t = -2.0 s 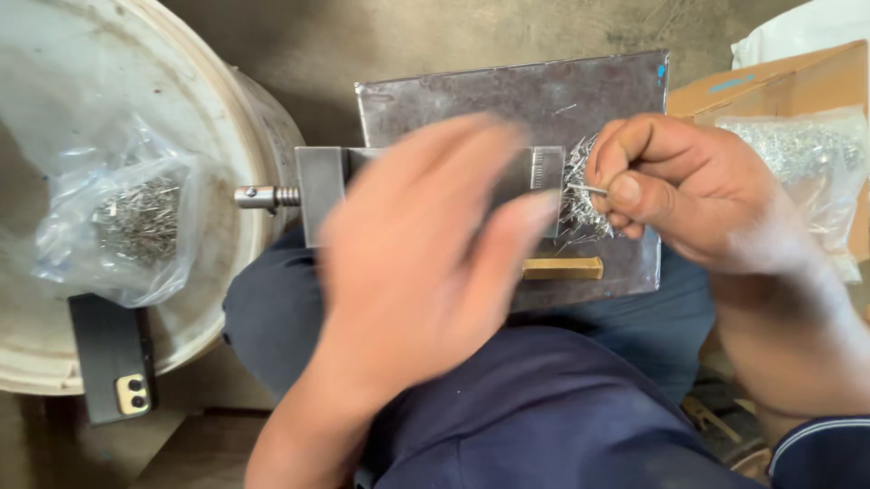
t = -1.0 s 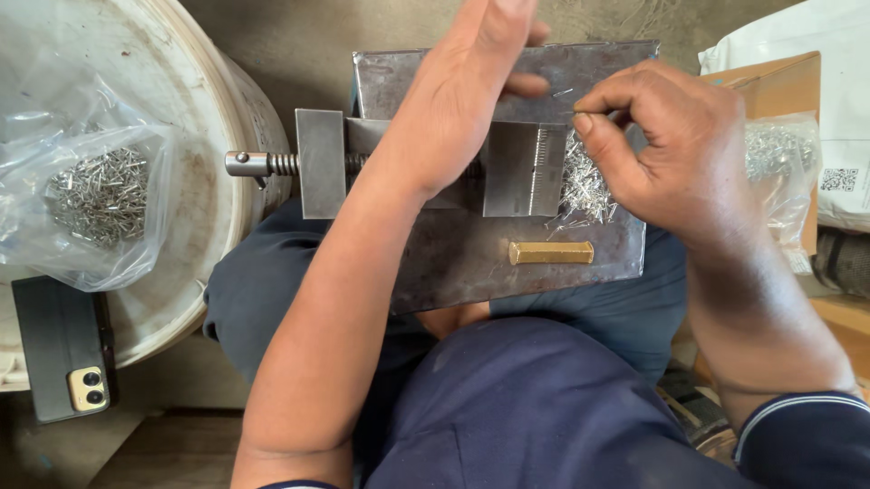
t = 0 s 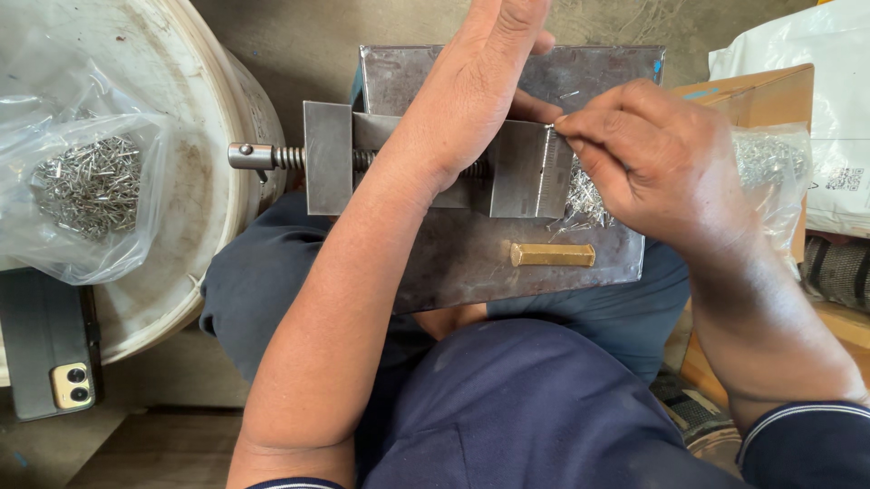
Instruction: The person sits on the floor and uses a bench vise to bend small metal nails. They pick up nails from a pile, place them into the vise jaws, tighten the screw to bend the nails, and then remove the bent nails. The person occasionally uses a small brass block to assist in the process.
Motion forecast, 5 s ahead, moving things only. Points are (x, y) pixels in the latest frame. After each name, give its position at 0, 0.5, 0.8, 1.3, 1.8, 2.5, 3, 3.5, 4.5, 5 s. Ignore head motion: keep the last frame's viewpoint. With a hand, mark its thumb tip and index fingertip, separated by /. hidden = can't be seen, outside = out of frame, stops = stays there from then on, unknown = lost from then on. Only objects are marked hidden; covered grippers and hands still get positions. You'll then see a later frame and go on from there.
small metal nail: (570, 94) (570, 94) (570, 94) (578, 90) (606, 56) (566, 25) (565, 39) (575, 46) (556, 121) (550, 121)
left hand: (513, 6)/outside outside outside outside outside (547, 38)/outside (558, 58)/outside (557, 46)/outside outside/(539, 88) outside/(532, 93)
right hand: (570, 135)/(566, 119) (585, 141)/(564, 125) (587, 140)/(573, 130) (586, 103)/(593, 95) (601, 68)/(602, 59) (590, 22)/(587, 9) (584, 24)/(584, 13) (589, 47)/(598, 42) (569, 120)/(582, 118) (572, 131)/(564, 121)

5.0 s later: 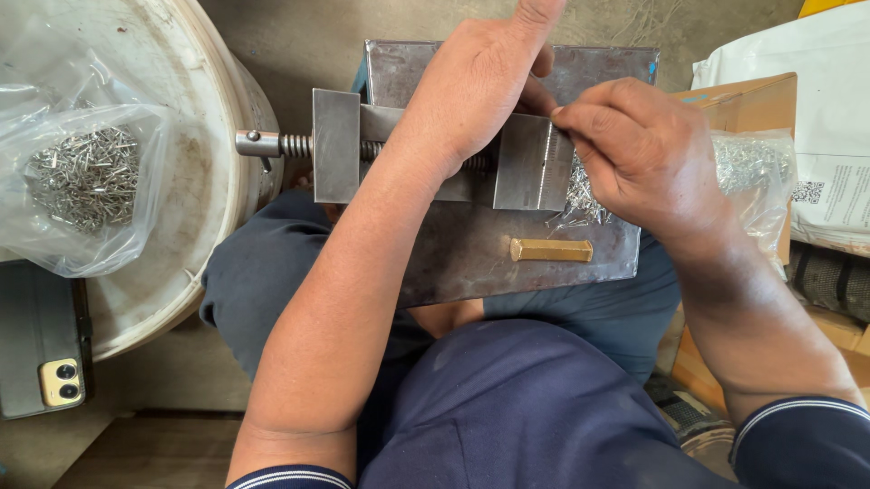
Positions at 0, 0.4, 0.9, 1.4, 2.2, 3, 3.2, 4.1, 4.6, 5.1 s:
steel bench vise: (446, 155) (446, 155) (446, 155) (446, 155) (446, 155) (438, 171) (434, 161) (429, 162) (414, 141) (431, 150)
left hand: outside/(534, 93) outside/(522, 99) outside/(536, 77) (541, 24)/(538, 69) (543, 45)/(550, 14) (236, 193)/(197, 160) (196, 180)/(175, 153) (242, 59)/(255, 115) (266, 72)/(246, 121) (247, 61)/(227, 98)
right hand: (572, 131)/(565, 121) (577, 134)/(567, 124) (576, 143)/(576, 116) (514, 236)/(567, 106) (508, 238)/(549, 122) (504, 234)/(575, 103) (503, 229)/(558, 118) (501, 237)/(552, 130) (534, 254)/(610, 86) (464, 217)/(486, 83)

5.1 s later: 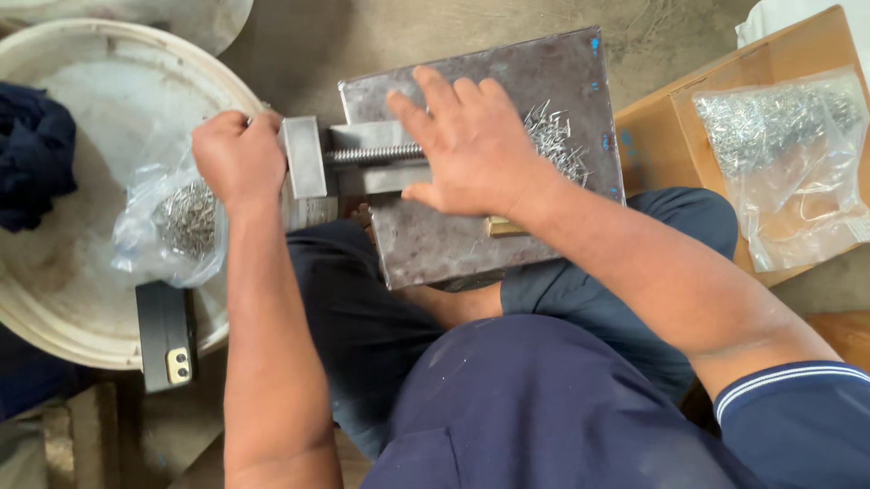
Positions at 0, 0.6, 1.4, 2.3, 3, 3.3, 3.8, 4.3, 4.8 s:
steel bench vise: (397, 152) (388, 160) (379, 131) stops
hexagonal brass block: (517, 224) (506, 216) (493, 206) (510, 64) (476, 75) (485, 95) (475, 128) (466, 136) (465, 96)
left hand: (265, 114)/(253, 140) (265, 126)/(241, 163) (374, 137)/(297, 82) (456, 180)/(442, 97) (453, 179)/(437, 102) (450, 182)/(433, 104) (451, 177)/(429, 102) (451, 174)/(430, 97) (447, 174)/(425, 93)
right hand: (413, 192)/(393, 87) (418, 182)/(407, 127) (489, 234)/(487, 212) outside/(527, 48) (469, 32)/(484, 95) (480, 58)/(493, 110) (473, 89)/(488, 129) (458, 104)/(483, 150) (452, 64)/(476, 114)

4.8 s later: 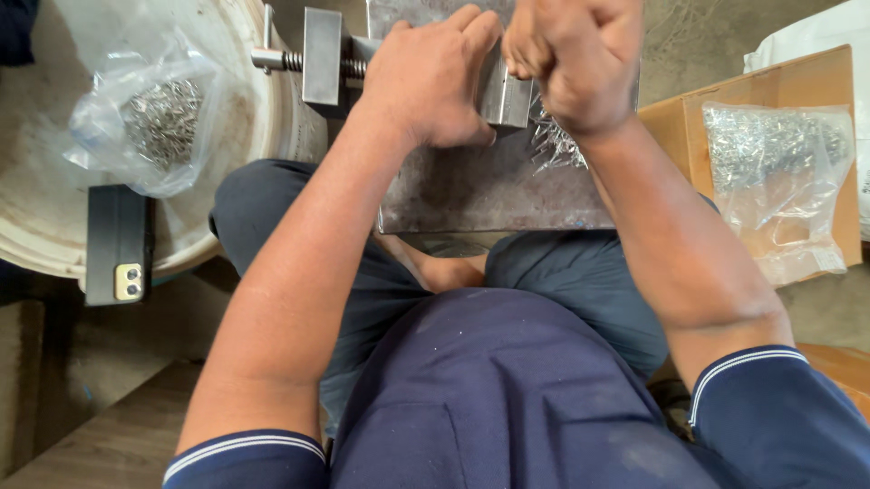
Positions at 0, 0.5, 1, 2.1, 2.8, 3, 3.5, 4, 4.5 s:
hexagonal brass block: (533, 52) (544, 29) (548, 87) (556, 188) (601, 13) outside outside (566, 150) (495, 7)
left hand: (485, 137)/(486, 39) (483, 139)/(489, 45) (493, 132)/(505, 36) (500, 0)/outside (450, 17)/outside (450, 12)/outside (468, 3)/outside outside outside
right hand: (542, 2)/(545, 73) outside/(549, 34) (538, 60)/(532, 106) (529, 200)/(556, 166) (580, 39)/outside (543, 14)/outside (550, 1)/outside (576, 110)/(590, 89) (491, 25)/outside

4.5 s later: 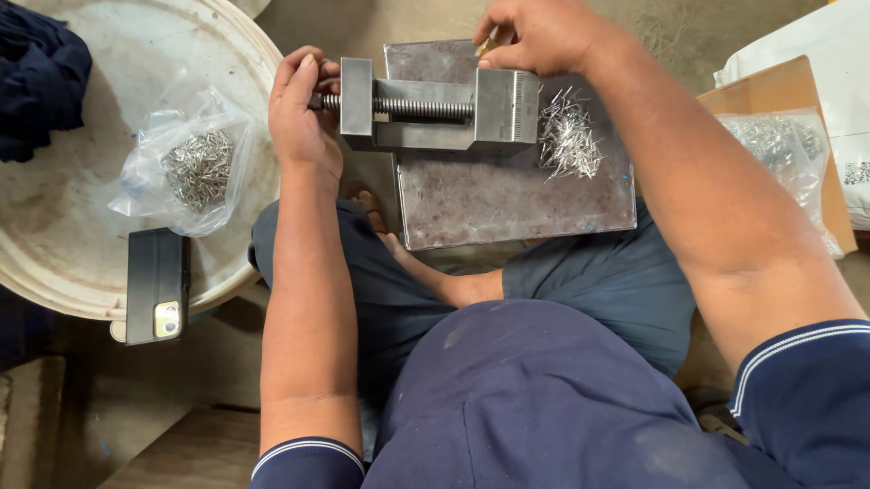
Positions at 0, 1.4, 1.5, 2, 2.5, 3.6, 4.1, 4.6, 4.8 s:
steel bench vise: (438, 107) (451, 99) (466, 105) (463, 92) (458, 93) (452, 117) stops
hexagonal brass block: (489, 43) (584, 67) (584, 67) (584, 67) (584, 67) hidden hidden hidden hidden
bunch of small metal nails: (518, 106) (518, 106) (518, 106) (518, 106) (518, 106) (518, 106) (511, 168) stops
left hand: (307, 60)/(317, 56) (308, 78)/(325, 94) (315, 104)/(318, 109) (322, 68)/(303, 44) (313, 57)/(338, 77) (455, 135)/(520, 159) (455, 121)/(520, 152) (476, 126)/(527, 148) (483, 140)/(520, 145)
right hand: (489, 58)/(485, 37) (460, 142)/(497, 36) (466, 146)/(512, 26) (563, 218)/(574, 177) (560, 221)/(564, 193) (519, 176)/(532, 41) (515, 217)/(534, 108) (585, 185)/(593, 145) (577, 192)/(575, 166)

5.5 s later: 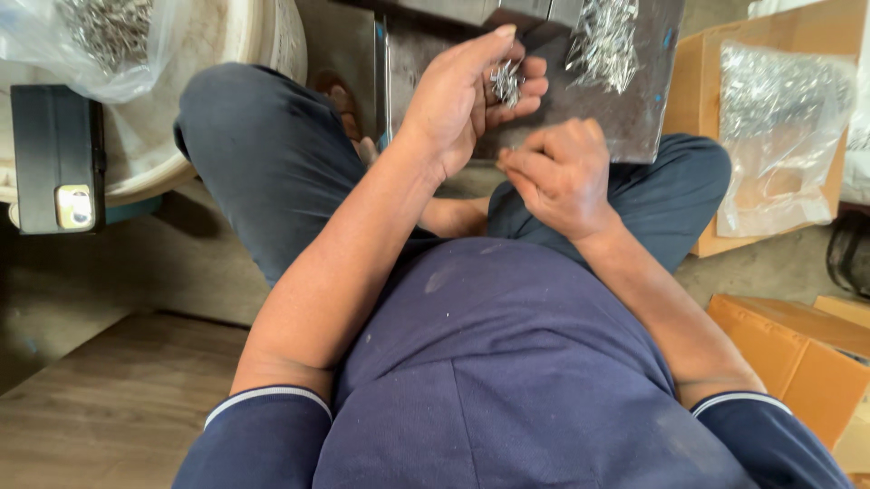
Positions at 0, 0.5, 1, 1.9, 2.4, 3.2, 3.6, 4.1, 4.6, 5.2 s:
bunch of small metal nails: (506, 82) (505, 76) (362, 27) hidden hidden hidden hidden hidden hidden hidden
small metal nail: (503, 153) (513, 59) hidden hidden hidden hidden hidden hidden hidden hidden
small metal nail: hidden hidden (530, 74) (530, 74) (530, 74) (530, 74) (514, 86) hidden hidden hidden
left hand: (500, 26)/(520, 50) (482, 8)/(516, 38) outside outside (366, 62)/(377, 68) (449, 72)/(452, 61) (483, 98)/(479, 76) (360, 60)/(360, 51) outside/(91, 24) (535, 129)/(539, 111)
right hand: (500, 165)/(507, 159) (527, 85)/(532, 69) (659, 87)/(663, 83) (616, 92)/(615, 100) (613, 114)/(616, 97) (526, 114)/(529, 81) (518, 85)/(523, 80) (565, 84)/(570, 66) (578, 83)/(579, 82) (570, 132)/(575, 109)

